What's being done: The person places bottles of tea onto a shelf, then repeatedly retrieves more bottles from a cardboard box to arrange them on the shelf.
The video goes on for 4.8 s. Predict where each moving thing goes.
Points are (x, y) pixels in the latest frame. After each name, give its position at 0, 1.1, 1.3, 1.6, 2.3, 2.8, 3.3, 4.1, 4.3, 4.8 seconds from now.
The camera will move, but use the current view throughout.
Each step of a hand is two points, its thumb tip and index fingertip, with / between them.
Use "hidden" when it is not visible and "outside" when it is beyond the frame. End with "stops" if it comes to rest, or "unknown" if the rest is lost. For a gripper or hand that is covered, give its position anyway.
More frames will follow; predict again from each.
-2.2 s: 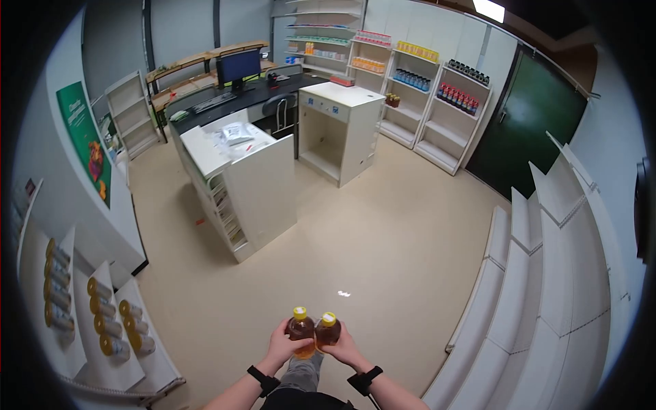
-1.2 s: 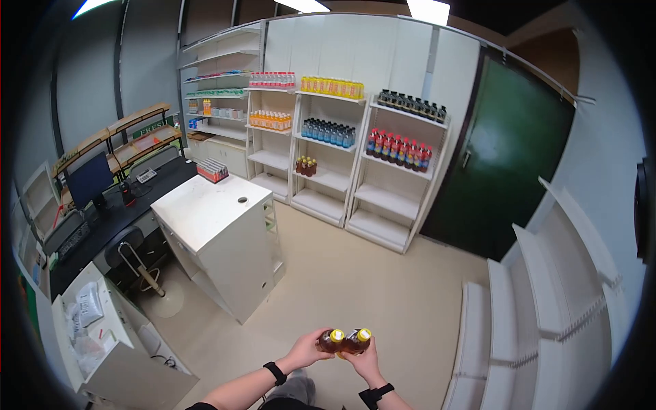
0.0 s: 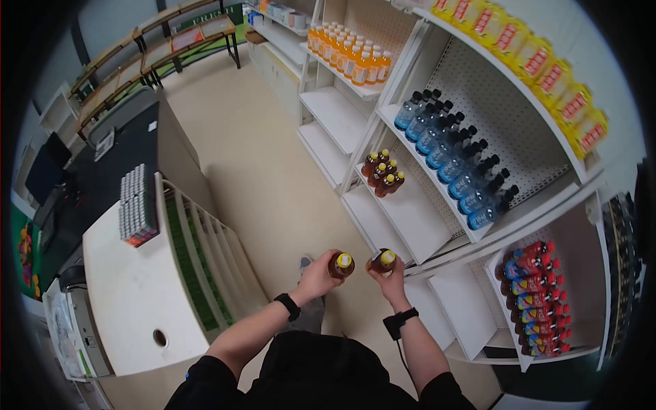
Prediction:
yellow-capped tea bottle: (340, 264) (393, 199) (394, 200) (394, 199) (394, 199) (394, 199) hidden hidden hidden hidden
yellow-capped tea bottle: (382, 261) (404, 190) (404, 189) (405, 190) (404, 190) (404, 190) hidden hidden hidden hidden
left hand: (342, 279)/(338, 253) (392, 205)/(387, 191) (390, 206)/(382, 196) (388, 209)/(381, 206) (334, 241)/(335, 238) (285, 384)/(281, 382) outside outside outside unknown
right hand: (373, 272)/(391, 254) (400, 204)/(406, 196) (401, 203)/(406, 196) (400, 202)/(406, 196) (407, 262)/(411, 260) (385, 285)/(385, 282) (274, 357)/(273, 353) outside unknown

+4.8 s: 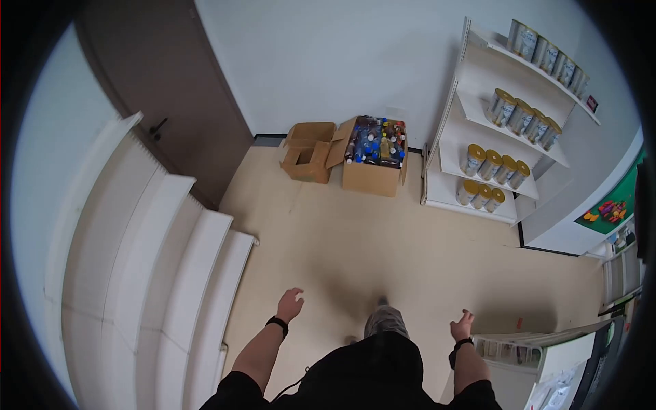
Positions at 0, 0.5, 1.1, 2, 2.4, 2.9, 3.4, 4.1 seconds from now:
white-capped dark tea bottle: hidden (349, 155) (349, 155) (348, 158) (342, 158) (346, 132) (368, 119) (319, 317)
white-capped dark tea bottle: hidden hidden (371, 146) (369, 155) (369, 152) (370, 127) (357, 108) (274, 310)
left hand: (302, 299)/(301, 292) (292, 183)/(292, 179) (338, 133)/(344, 133) (344, 151)/(349, 151) (337, 151)/(343, 150) (344, 130)/(350, 124) (353, 114)/(371, 115) (302, 301)/(320, 326)
right hand: (453, 324)/(464, 310) (395, 175)/(400, 167) (370, 152)/(374, 150) (374, 160)/(374, 159) (372, 158)/(372, 156) (365, 135)/(376, 132) (348, 113)/(363, 120) (284, 297)/(271, 323)

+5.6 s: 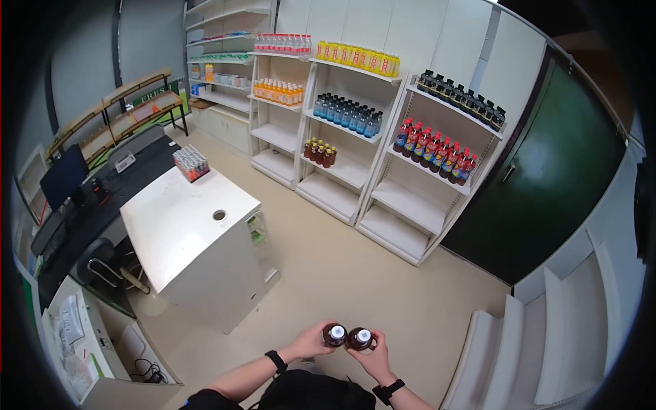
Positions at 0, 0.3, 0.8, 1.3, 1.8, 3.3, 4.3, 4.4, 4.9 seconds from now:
white-capped dark tea bottle: (333, 335) (359, 254) (332, 179) (328, 164) (335, 166) (335, 167) hidden hidden hidden
white-capped dark tea bottle: (360, 339) (380, 257) (348, 175) (341, 156) (339, 162) (340, 160) hidden hidden hidden
left hand: (334, 349)/(337, 325) (360, 262)/(362, 241) (335, 181)/(330, 171) (329, 165)/(325, 160) (335, 167)/(329, 162) (298, 196)/(294, 197) (379, 358)/(381, 359) (393, 376)/(395, 376) outside
right hand: (348, 351)/(370, 331) (370, 265)/(386, 249) (345, 182)/(348, 171) (339, 159)/(344, 154) (336, 164)/(342, 160) (364, 199)/(367, 196) (295, 283)/(289, 281) (274, 311)/(267, 308) (231, 369)/(223, 364)

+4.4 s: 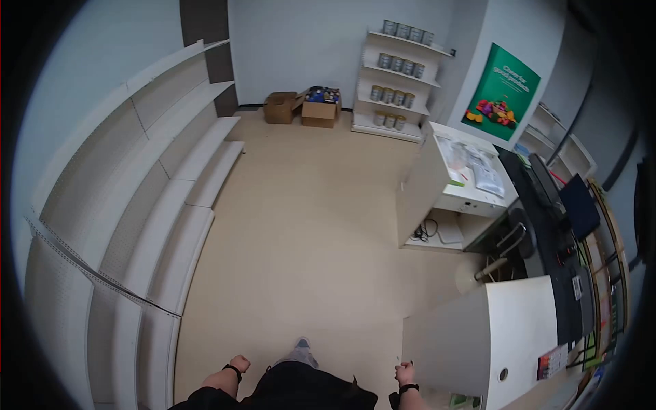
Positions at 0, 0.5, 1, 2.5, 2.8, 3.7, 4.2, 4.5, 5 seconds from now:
reddish tea bottle with wide white cap: hidden hidden hidden (318, 88) (318, 88) (319, 88) (315, 88) (312, 76) (326, 69)
white-capped amber tea bottle: hidden hidden hidden (331, 104) (331, 104) (328, 102) (325, 96) (319, 80) (325, 72)
left hand: (251, 360)/(248, 361) (280, 242)/(278, 243) (289, 182)/(286, 186) (307, 92)/(309, 92) (313, 90)/(317, 89) (315, 88)/(318, 86) (312, 88)/(315, 87) (309, 75)/(314, 77) (321, 69)/(328, 70)
right hand: (395, 367)/(401, 364) (390, 294)/(397, 294) (363, 144)/(367, 141) (331, 102)/(331, 106) (329, 103)/(329, 106) (325, 100)/(329, 105) (322, 94)/(328, 99) (315, 79)/(323, 81) (322, 72)/(328, 72)

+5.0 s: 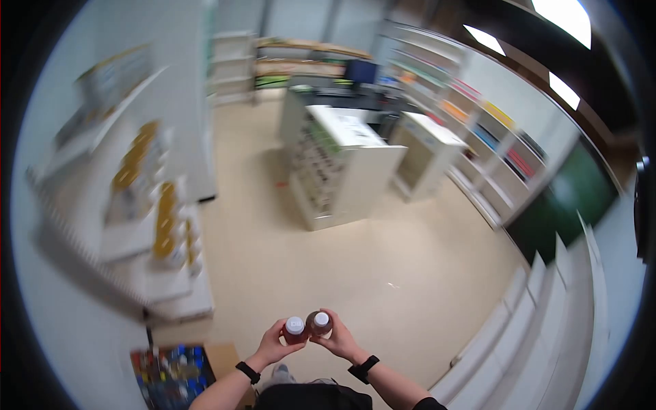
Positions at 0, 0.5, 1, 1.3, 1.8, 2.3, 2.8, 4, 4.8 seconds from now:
reddish tea bottle with wide white cap: (295, 330) (434, 290) (474, 236) (488, 208) (496, 185) (492, 164) (485, 156) (476, 159) (474, 161)
white-capped amber tea bottle: (319, 324) (446, 299) (482, 243) (495, 214) (501, 192) (496, 169) (489, 157) (476, 161) (476, 161)
left hand: (305, 345)/(297, 323) (435, 300)/(435, 287) (476, 243)/(473, 236) (490, 212)/(488, 208) (497, 188)/(495, 184) (493, 167)/(491, 163) (486, 158)/(484, 155) (477, 161)/(474, 158) (474, 163)/(472, 162)
right hand: (311, 338)/(322, 310) (437, 306)/(450, 297) (477, 246)/(484, 243) (491, 216)/(497, 214) (498, 192)/(501, 191) (494, 169)/(497, 168) (488, 157)/(490, 156) (475, 165)/(475, 164) (473, 163)/(476, 163)

